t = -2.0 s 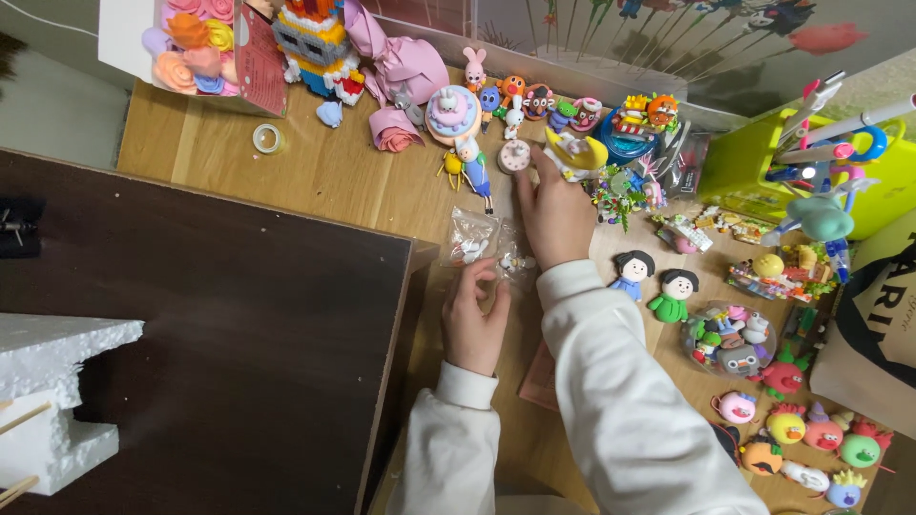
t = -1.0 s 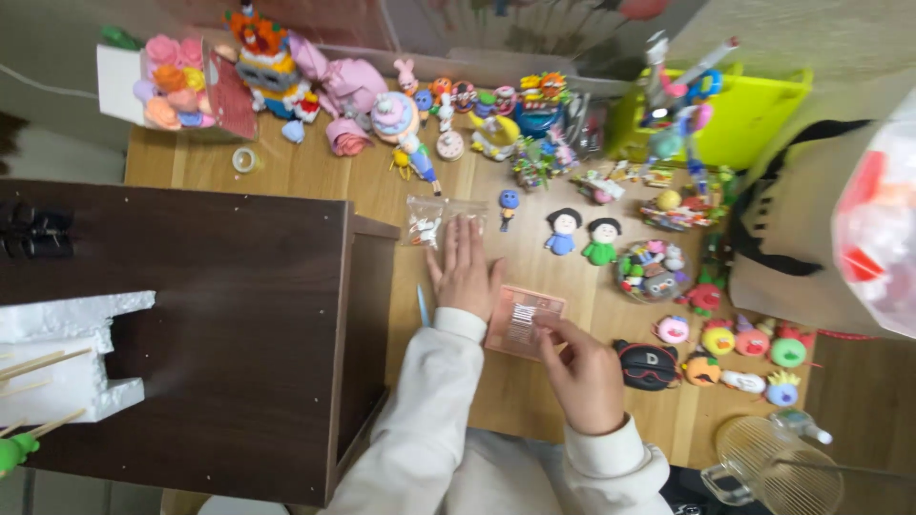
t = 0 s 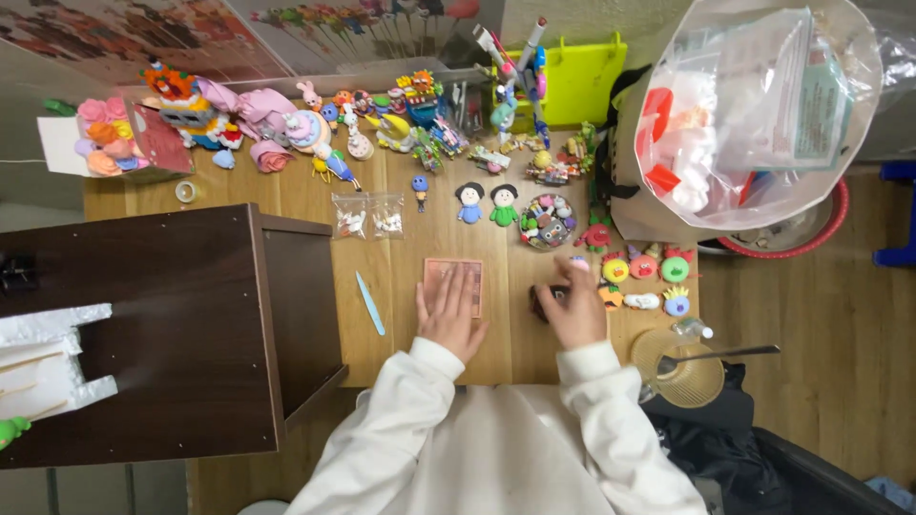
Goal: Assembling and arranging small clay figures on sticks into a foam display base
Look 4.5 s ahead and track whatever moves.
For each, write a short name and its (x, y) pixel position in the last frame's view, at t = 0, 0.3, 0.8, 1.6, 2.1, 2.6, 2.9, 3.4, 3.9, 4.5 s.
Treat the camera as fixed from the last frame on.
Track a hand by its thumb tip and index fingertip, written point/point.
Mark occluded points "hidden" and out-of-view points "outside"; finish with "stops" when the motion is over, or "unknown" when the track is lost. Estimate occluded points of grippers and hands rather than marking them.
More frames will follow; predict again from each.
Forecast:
light blue plastic tweezers: (371, 303) (371, 303) (371, 303) (378, 294) (469, 301) (446, 236) (416, 177) (353, 231) (353, 250) (499, 199)
pink square palette case: (452, 288) (452, 288) (457, 285) (466, 261) (458, 262) stops
left hand: (481, 321)/(468, 270) (473, 326)/(466, 275) (474, 316)/(465, 272) (408, 317)/(373, 306) (460, 325)/(459, 314) (421, 254)/(425, 235) (387, 201)/(386, 184) (326, 255)/(330, 243) (326, 266)/(328, 252) (480, 243)/(490, 231)
right hand: (538, 285)/(560, 255) (517, 258)/(578, 202) (535, 248)/(567, 185) (448, 327)/(443, 290) (462, 288)/(457, 285) (483, 231)/(484, 219) (471, 157)/(474, 143) (473, 210)/(462, 209) (416, 226)/(418, 218) (503, 269)/(498, 247)

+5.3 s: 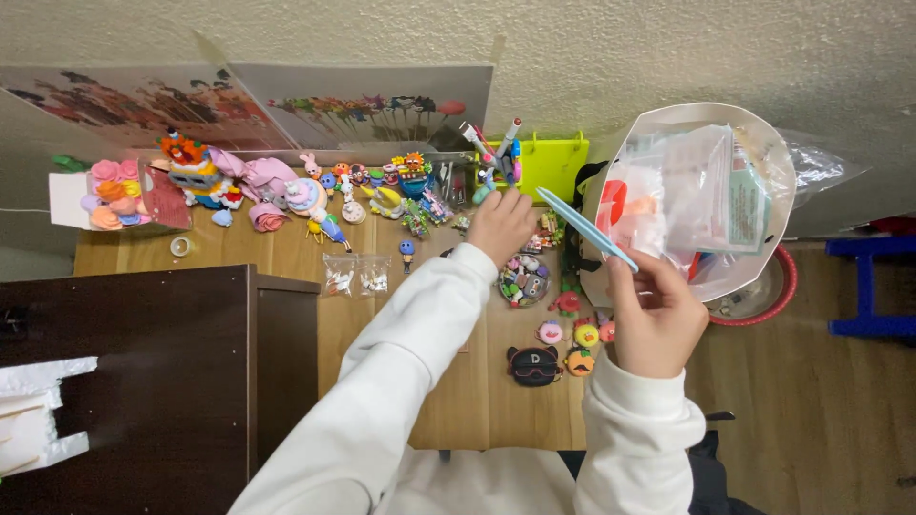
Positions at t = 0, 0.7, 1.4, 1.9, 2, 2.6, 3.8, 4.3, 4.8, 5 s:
light blue plastic tweezers: (587, 229) (643, 234) (618, 230) (595, 197) (571, 168) (533, 149) (523, 176) hidden hidden hidden
left hand: (531, 207)/(526, 214) (506, 132)/(510, 126) (508, 126)/(511, 124) (490, 96)/(500, 93) (481, 92)/(491, 88) (513, 105)/(516, 107) (503, 138)/(502, 138) (508, 127)/(517, 118) (473, 141)/(476, 115) (440, 180)/(443, 160)
right hand: (615, 259)/(626, 250) (667, 270)/(677, 263) (647, 262)/(657, 254) (620, 214)/(621, 222) (586, 181)/(586, 189) (542, 161)/(548, 165) (523, 185)/(528, 189) (516, 153)/(519, 156) (520, 134)/(520, 123) (522, 156)/(520, 147)

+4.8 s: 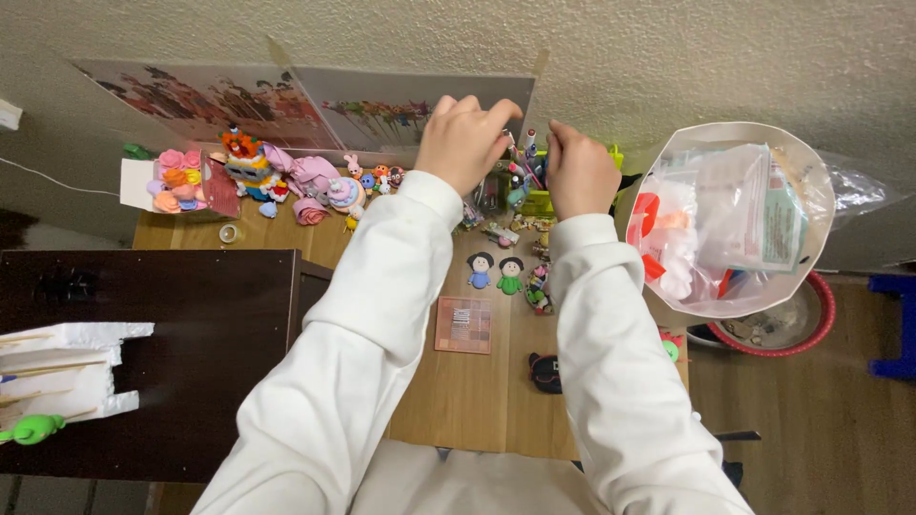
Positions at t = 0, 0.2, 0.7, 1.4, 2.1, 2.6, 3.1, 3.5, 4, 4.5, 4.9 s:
left hand: (505, 140)/(511, 116) (473, 173)/(477, 154) (356, 351)/(358, 334) (190, 489)/(191, 478) outside outside outside outside outside outside outside
right hand: (551, 137)/(552, 127) (551, 157)/(550, 149) (537, 228)/(540, 211) (420, 229)/(421, 215) (310, 347)/(308, 335) (29, 493)/(14, 483) (2, 476)/(0, 468) (12, 446)/(15, 441) (6, 448)/(7, 442) outside/(0, 448) (6, 448)/(8, 447)

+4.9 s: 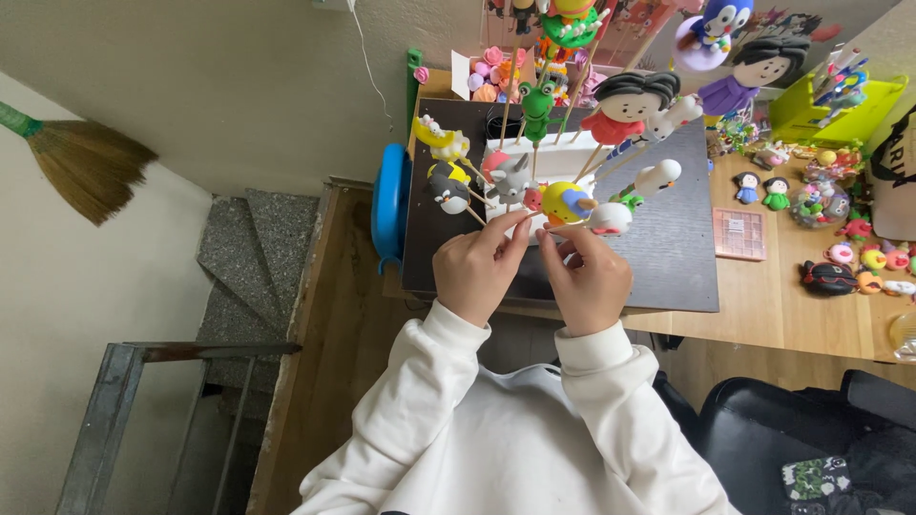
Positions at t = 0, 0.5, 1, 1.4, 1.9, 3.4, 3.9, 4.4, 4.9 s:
yellow and blue clay duck on a stick: (567, 203) (564, 241) (560, 252) (559, 244) (569, 269) (609, 263) (606, 281) (592, 261) (564, 231)
left hand: (523, 225)/(520, 215) (524, 237)/(525, 226) (525, 241)/(525, 229) (524, 238)/(524, 230) (529, 244)/(532, 234) (508, 254)/(508, 227) (502, 259)/(504, 237) (504, 257)/(501, 231) (512, 255)/(505, 224)
right hand: (547, 234)/(552, 232) (549, 239)/(558, 232) (543, 245)/(553, 225) (558, 250)/(574, 242) (529, 253)/(529, 233) (535, 241)/(529, 226) (538, 246)/(531, 231) (529, 237)/(522, 226) (532, 237)/(530, 231)

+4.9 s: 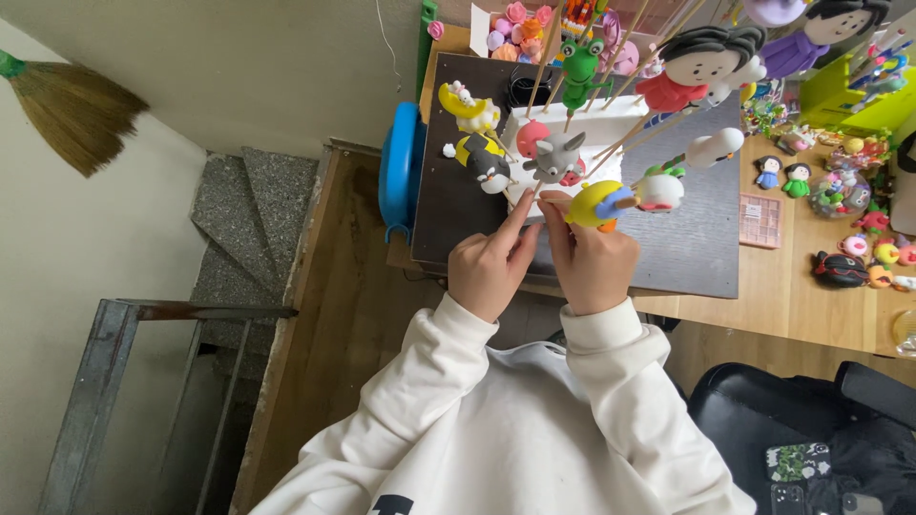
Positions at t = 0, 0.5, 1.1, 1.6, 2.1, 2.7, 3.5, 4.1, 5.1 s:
yellow and blue clay duck on a stick: (600, 205) (580, 214) (568, 218) (574, 221) (562, 219) (610, 161) stops
white foam display base with clay figures: (570, 157) (570, 157) (570, 157) (570, 157) (570, 157) (570, 157) (563, 162) (567, 148) (613, 123)
left hand: (532, 229)/(529, 194) (532, 230)/(528, 193) (531, 231)/(526, 195) (526, 236)/(522, 202) (518, 246)/(518, 220) (527, 242)/(497, 205) (513, 220)/(500, 194) (514, 205)/(503, 180) (556, 182)/(545, 157)
right hand: (555, 210)/(553, 204) (554, 216)/(563, 227) (544, 216)/(561, 227) (544, 221)/(554, 217) (543, 220)/(562, 236) (576, 245)/(587, 243) (581, 224)/(609, 202) (591, 212)/(609, 196) (632, 187)/(647, 174)

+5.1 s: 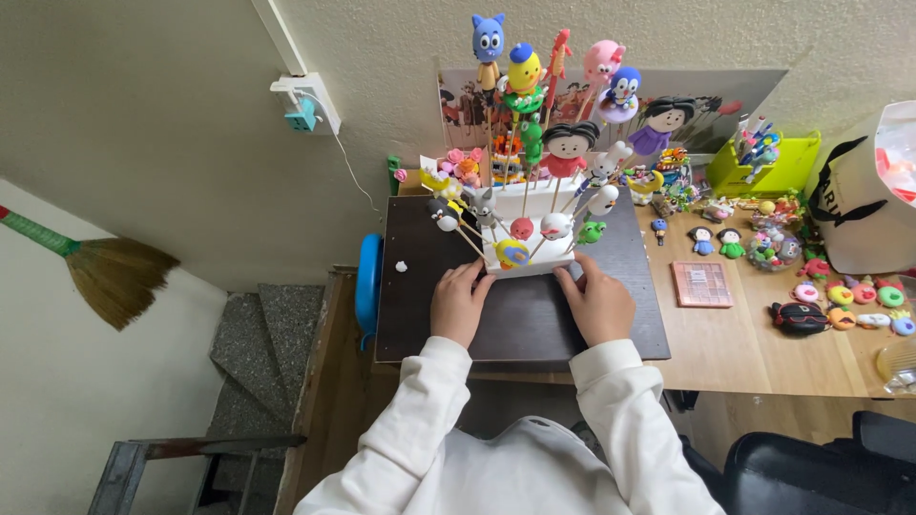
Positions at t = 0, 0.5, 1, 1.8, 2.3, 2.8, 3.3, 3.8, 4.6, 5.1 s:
left hand: (494, 276)/(483, 258) (493, 278)/(482, 258) (489, 277)/(482, 261) (471, 294)/(467, 269) (418, 128)/(428, 115) (474, 127)/(516, 125) (462, 170)/(517, 139) (472, 154)/(515, 147) (479, 118)/(520, 143) (492, 103)/(501, 131)
right hand: (558, 271)/(572, 259) (554, 273)/(570, 259) (554, 272)/(571, 261) (562, 283)/(583, 270) (579, 276)/(595, 257) (611, 268)/(608, 284) (599, 266)/(599, 281) (597, 269)/(597, 284) (601, 275)/(602, 273) (601, 275)/(602, 275)

